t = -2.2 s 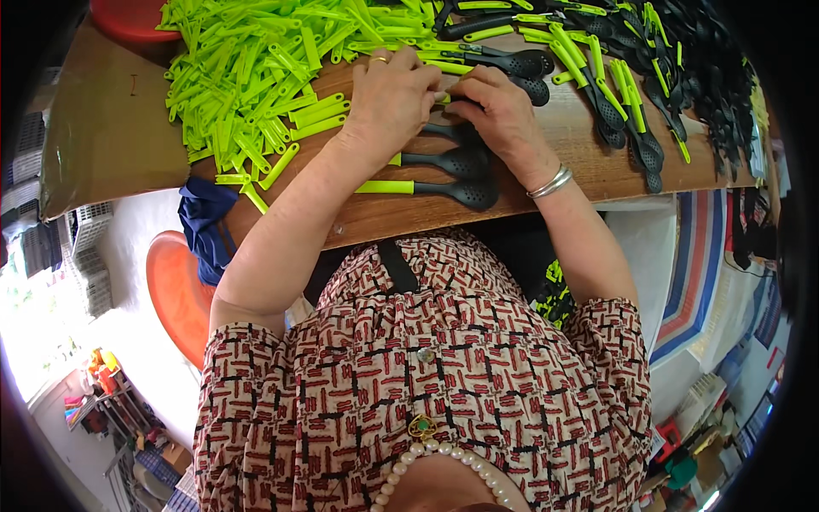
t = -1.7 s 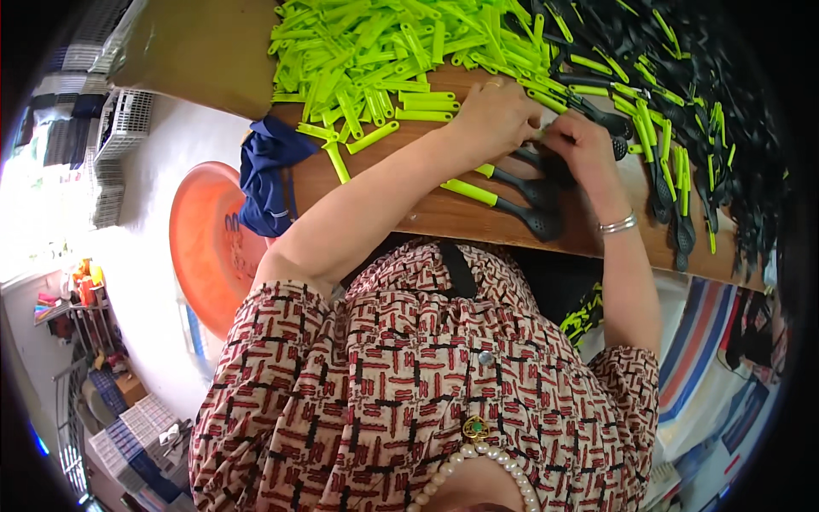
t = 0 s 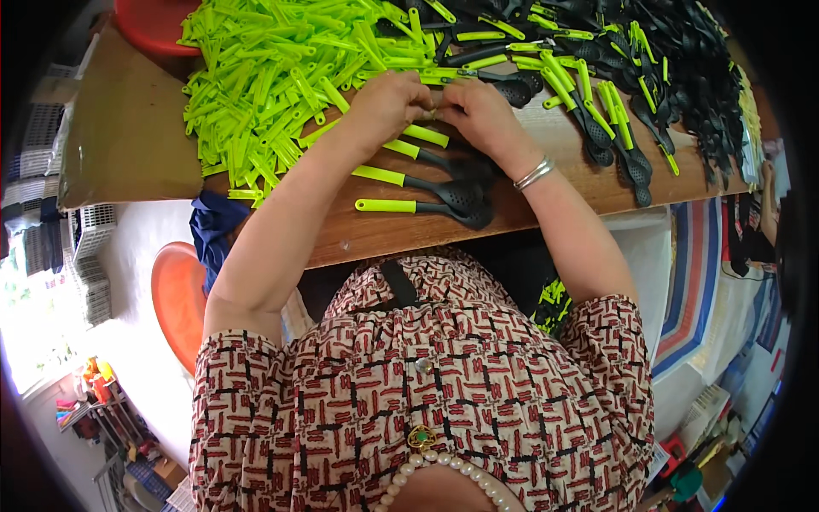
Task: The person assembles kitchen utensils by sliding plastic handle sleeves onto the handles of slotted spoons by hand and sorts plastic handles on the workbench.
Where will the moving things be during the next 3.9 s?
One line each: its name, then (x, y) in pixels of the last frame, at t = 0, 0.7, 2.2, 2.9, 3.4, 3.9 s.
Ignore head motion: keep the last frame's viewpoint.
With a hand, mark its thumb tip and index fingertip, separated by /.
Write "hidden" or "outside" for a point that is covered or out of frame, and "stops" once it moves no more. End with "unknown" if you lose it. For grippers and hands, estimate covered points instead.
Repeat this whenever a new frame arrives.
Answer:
black slotted spoon with green handle: (442, 114) (438, 137) stops
black slotted spoon with green handle: hidden (455, 93) (453, 114) (453, 111) (449, 111) (446, 120)
lime green handle sleeve: hidden (341, 101) (425, 103) (429, 102) (426, 106) (423, 119)
left hand: (424, 116)/(424, 107) (321, 98)/(331, 87) (400, 93)/(418, 86) (421, 106)/(423, 92) (418, 108)/(421, 99) (434, 122)/(432, 108)
right hand: (439, 113)/(444, 107) (467, 97)/(466, 87) (454, 114)/(454, 104) (453, 114)/(455, 105) (443, 107)/(452, 101) (445, 118)/(455, 109)

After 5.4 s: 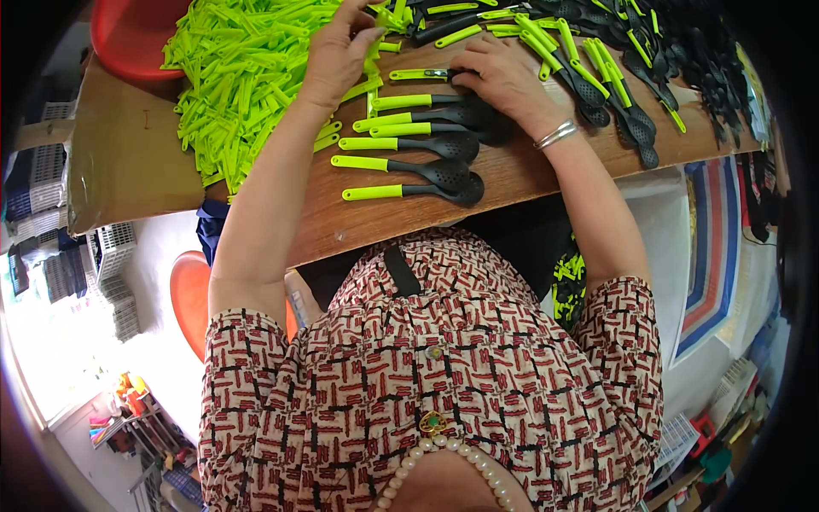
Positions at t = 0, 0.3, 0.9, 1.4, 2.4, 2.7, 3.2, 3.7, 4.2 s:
black slotted spoon with green handle: (453, 74) (453, 74) (453, 74) (455, 73) (453, 75) (452, 76) (464, 78) (460, 75) (475, 81)
lime green handle sleeve: hidden hidden hidden (360, 85) (432, 77) (434, 76) (435, 68) (435, 65) (443, 70)
left hand: (384, 35)/(385, 16) (389, 34)/(376, 24) (318, 52)/(318, 39) (358, 91)/(355, 76) (432, 78)/(439, 67) (434, 79)/(440, 68) (409, 52)/(410, 43) (377, 88)/(362, 77) (379, 99)/(370, 91)
right hand: (461, 79)/(460, 68) (456, 78)/(455, 65) (457, 78)/(456, 64) (461, 77)/(462, 66) (455, 84)/(454, 72) (452, 79)/(459, 74) (467, 79)/(486, 76) (450, 81)/(447, 67) (494, 57)/(492, 54)

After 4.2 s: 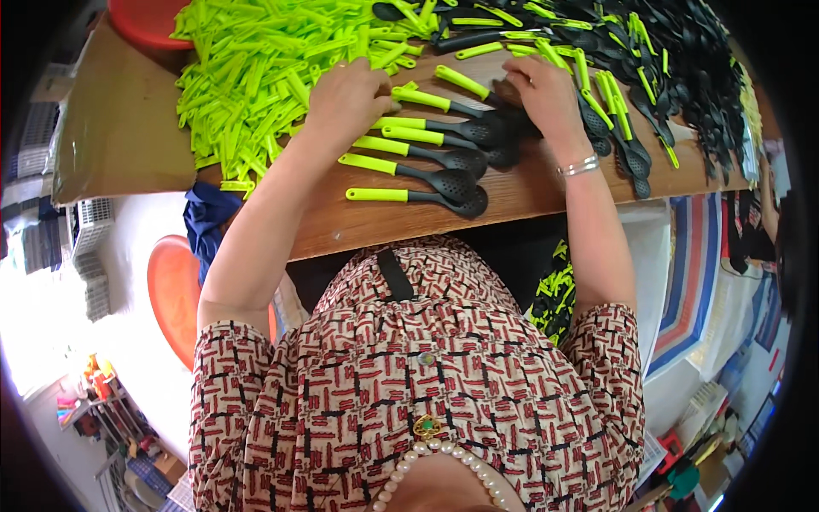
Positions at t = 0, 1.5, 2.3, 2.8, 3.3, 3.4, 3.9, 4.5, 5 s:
left hand: (388, 101)/(380, 91) (444, 69)/(440, 59) (359, 72)/(355, 62) (301, 95)/(294, 83) (319, 165)/(314, 153) (324, 169)/(318, 157) (334, 120)/(313, 98) (277, 200)/(267, 173) (265, 189)/(258, 172)
right hand: (508, 75)/(506, 71) (595, 113)/(596, 106) (555, 84)/(553, 69) (506, 50)/(499, 48) (514, 61)/(509, 54) (511, 62)/(508, 55) (446, 57)/(434, 48) (336, 121)/(317, 105) (305, 170)/(308, 168)

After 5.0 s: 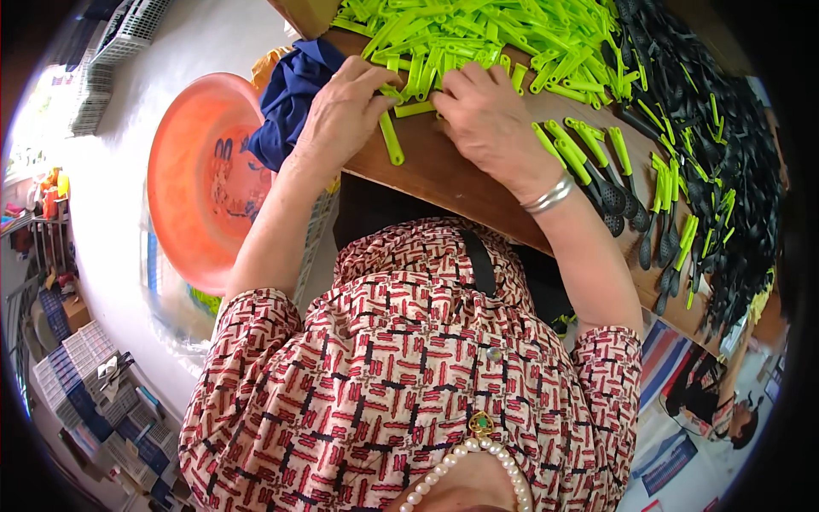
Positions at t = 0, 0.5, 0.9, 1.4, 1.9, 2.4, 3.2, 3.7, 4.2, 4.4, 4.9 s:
dark blue cloth: (292, 100) (292, 100) (292, 100) (271, 114) (558, 208) (615, 287) (661, 223) stops
bunch of lime green handle sleeves: hidden hidden (415, 130) (415, 130) (415, 130) (415, 130) (440, 109) (204, 105) (230, 176) stops
left hand: (391, 98)/(395, 77) (387, 103)/(411, 87) (375, 113)/(383, 82) (251, 81)/(248, 68) (263, 121)/(255, 95) (281, 143)/(255, 112) (465, 103)/(468, 81) (201, 94)/(205, 93) (412, 118)/(430, 109) (426, 110)/(442, 95) (456, 125)/(467, 111)
right hand: (450, 112)/(452, 112) (484, 136)/(482, 120) (456, 146)/(451, 119) (482, 135)/(474, 113) (539, 187)/(555, 147) (629, 295)/(633, 270) (583, 176)/(591, 165) (497, 176)/(501, 163) (495, 144)/(498, 135) (564, 160)/(567, 153) (526, 207)/(565, 168)

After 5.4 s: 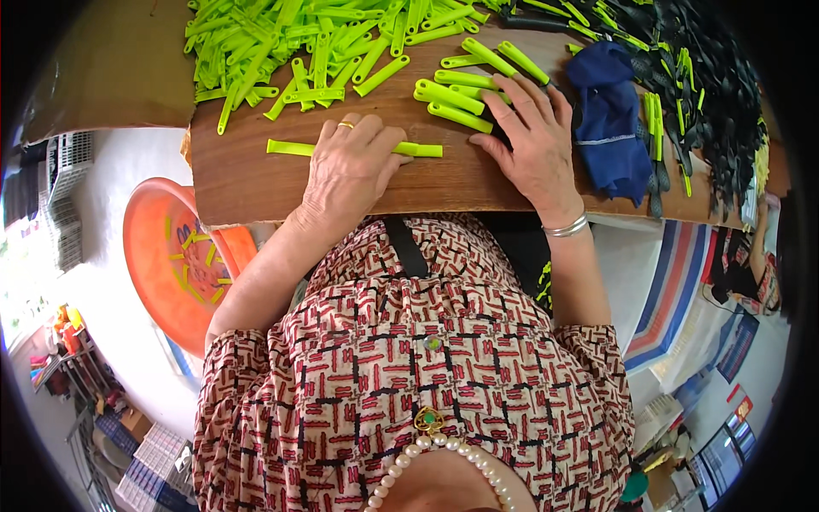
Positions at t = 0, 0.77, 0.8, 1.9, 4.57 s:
left hand: (399, 159)/(399, 138) (376, 77)/(372, 61) (380, 78)/(375, 62) (311, 87)/(291, 69) (350, 21)/(330, 12)
right hand: (482, 138)/(489, 94) (411, 164)/(406, 132) (411, 163)/(407, 132) (390, 52)/(380, 41) outside

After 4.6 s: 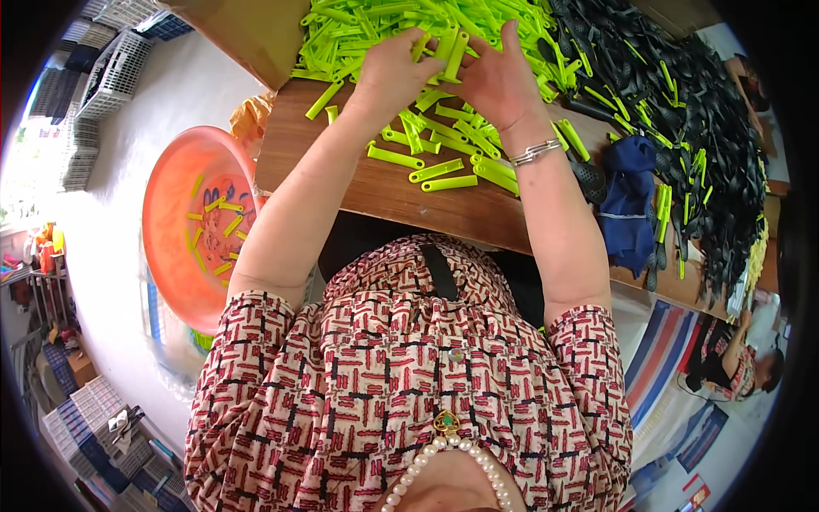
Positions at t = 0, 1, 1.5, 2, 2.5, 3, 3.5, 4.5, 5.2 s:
dark blue cloth: (627, 202) (627, 202) (627, 202) (627, 202) (627, 202) (627, 202) (627, 202) (656, 196) (671, 105)
bunch of lime green handle sleeves: hidden hidden (369, 119) (384, 125) (373, 119) (244, 216) (244, 216) hidden hidden
left hand: (445, 61)/(429, 47) (396, 124)/(412, 111) (345, 118)/(355, 94) (372, 130)/(381, 118) (363, 127)/(375, 112) (227, 164)/(218, 140) (438, 160)/(440, 147) (185, 160)/(183, 148) (387, 134)/(397, 68)
right hand: (509, 22)/(448, 30) (472, 142)/(475, 130) (516, 156)/(517, 146) (541, 165)/(543, 157) (519, 181)/(524, 169) (525, 197)/(531, 180) (520, 193)/(529, 178) (599, 205)/(634, 197) (666, 134)/(677, 116)

